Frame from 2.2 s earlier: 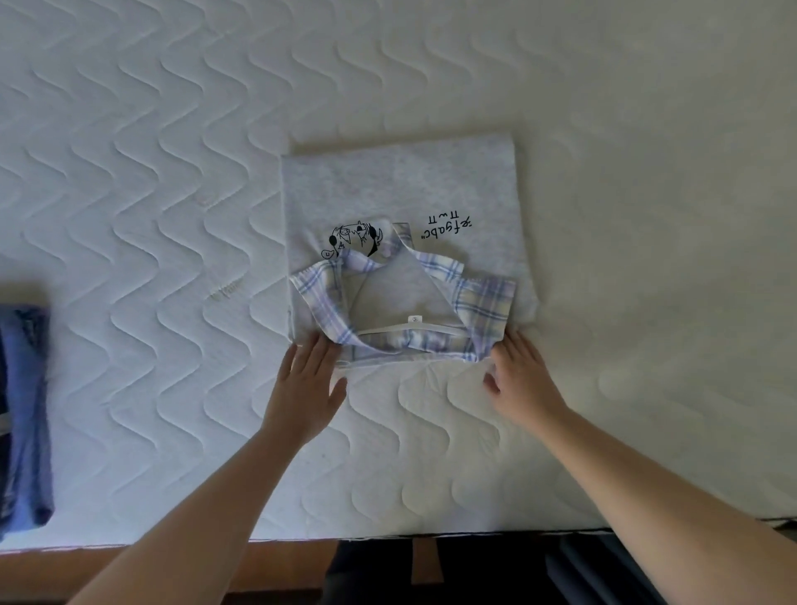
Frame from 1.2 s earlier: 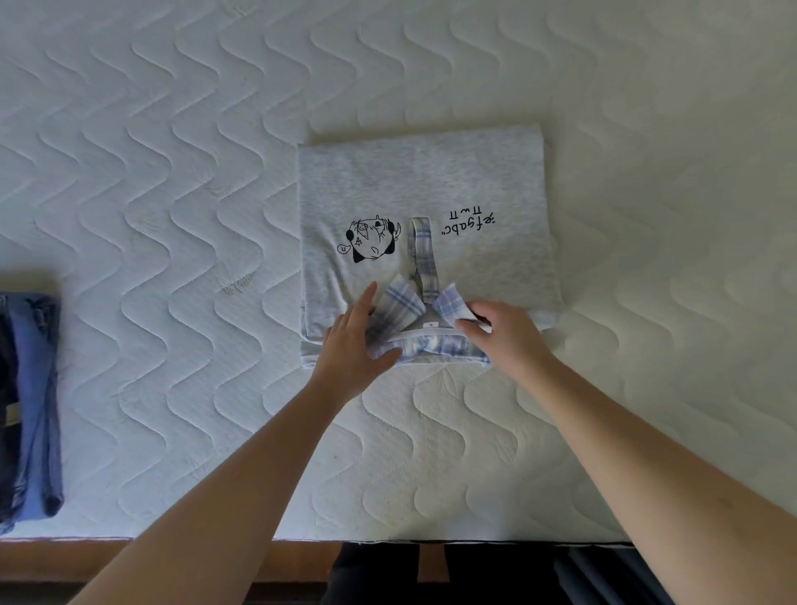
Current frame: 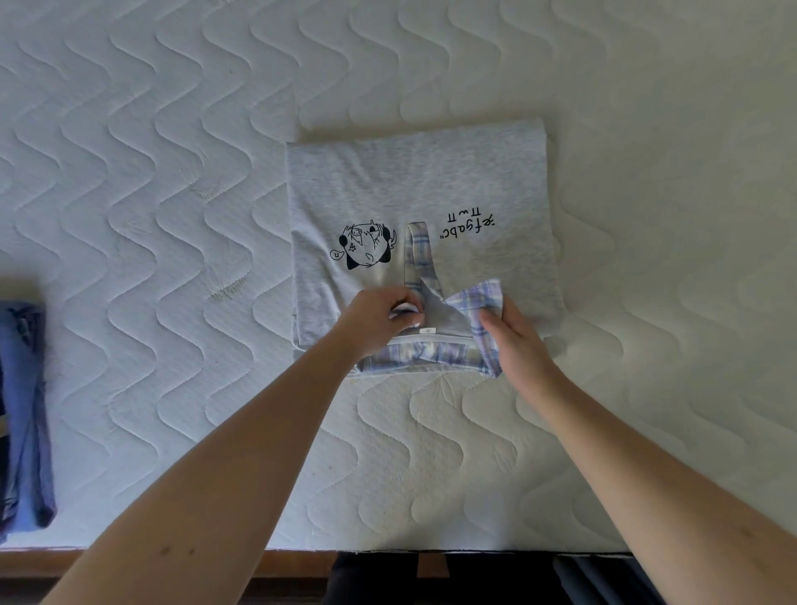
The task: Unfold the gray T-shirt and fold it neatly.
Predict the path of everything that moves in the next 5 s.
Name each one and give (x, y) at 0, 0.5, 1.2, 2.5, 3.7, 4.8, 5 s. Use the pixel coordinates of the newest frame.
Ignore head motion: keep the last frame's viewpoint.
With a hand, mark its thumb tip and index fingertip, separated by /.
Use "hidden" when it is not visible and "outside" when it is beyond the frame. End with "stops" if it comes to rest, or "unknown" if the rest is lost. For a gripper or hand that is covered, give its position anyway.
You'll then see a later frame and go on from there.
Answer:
left hand: (416, 317)/(419, 314) (417, 260)/(414, 261) (435, 264)/(430, 260) (363, 353)/(345, 352) (398, 331)/(395, 331) (309, 338)/(296, 345) (306, 331)/(300, 338)
right hand: (481, 310)/(467, 305) (462, 319)/(469, 330) (467, 313)/(475, 307) (516, 348)/(523, 326) (464, 322)/(457, 296) (542, 316)/(551, 336) (542, 311)/(543, 319)

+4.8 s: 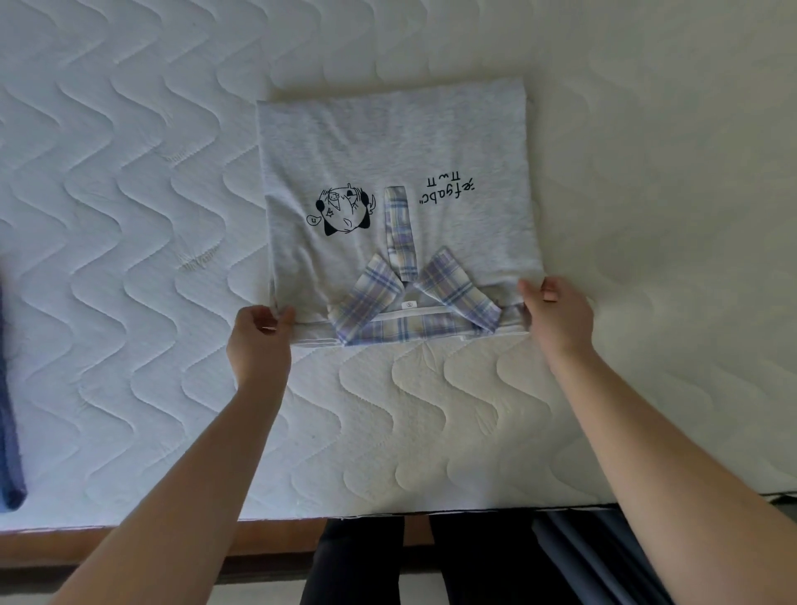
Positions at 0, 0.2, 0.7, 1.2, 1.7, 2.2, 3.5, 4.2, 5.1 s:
gray T-shirt with plaid collar: (400, 215) (400, 214) (399, 216) (401, 217) (402, 223) (406, 250) outside outside outside
left hand: (287, 306)/(274, 314) (284, 299)/(277, 307) (281, 307)/(266, 304) (299, 297)/(283, 287) (284, 293)/(298, 293) (250, 298)/(269, 288) unknown
right hand: (522, 280)/(530, 299) (522, 274)/(523, 283) (516, 281)/(523, 302) (498, 263)/(513, 277) (498, 273)/(496, 283) (563, 257)/(547, 264) unknown

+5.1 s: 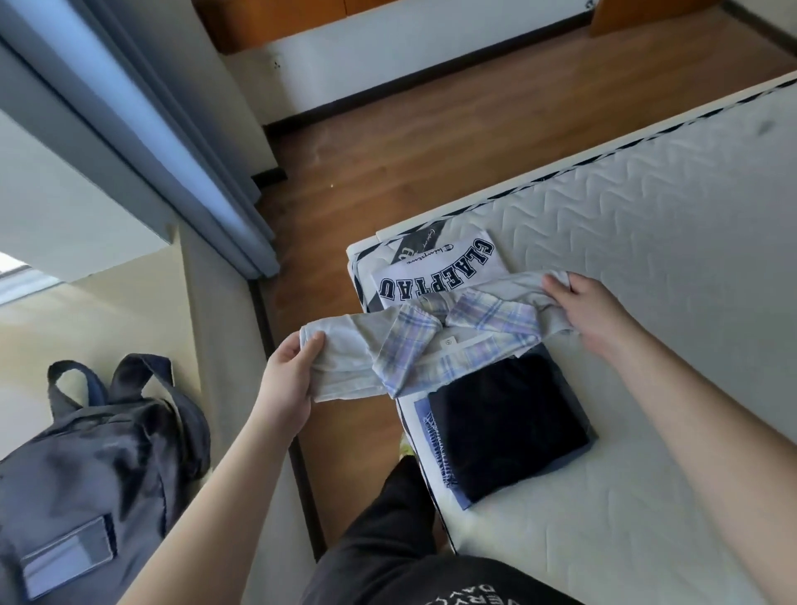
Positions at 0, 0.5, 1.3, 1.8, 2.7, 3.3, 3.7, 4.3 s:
gray T-shirt with plaid collar: (436, 327) (427, 234) (449, 301) (449, 305) (452, 311) stops
left hand: (325, 334)/(333, 337) (339, 222)/(344, 225) (410, 357)/(409, 358) (411, 358)/(401, 361) (404, 301)/(404, 281) (411, 290)/(405, 267) stops
right hand: (538, 277)/(529, 287) (506, 196)/(504, 208) (531, 302)/(535, 302) (539, 318)/(539, 318) (477, 282)/(484, 265) (440, 271)/(451, 253) (460, 254)/(479, 241) (469, 288)/(480, 264)

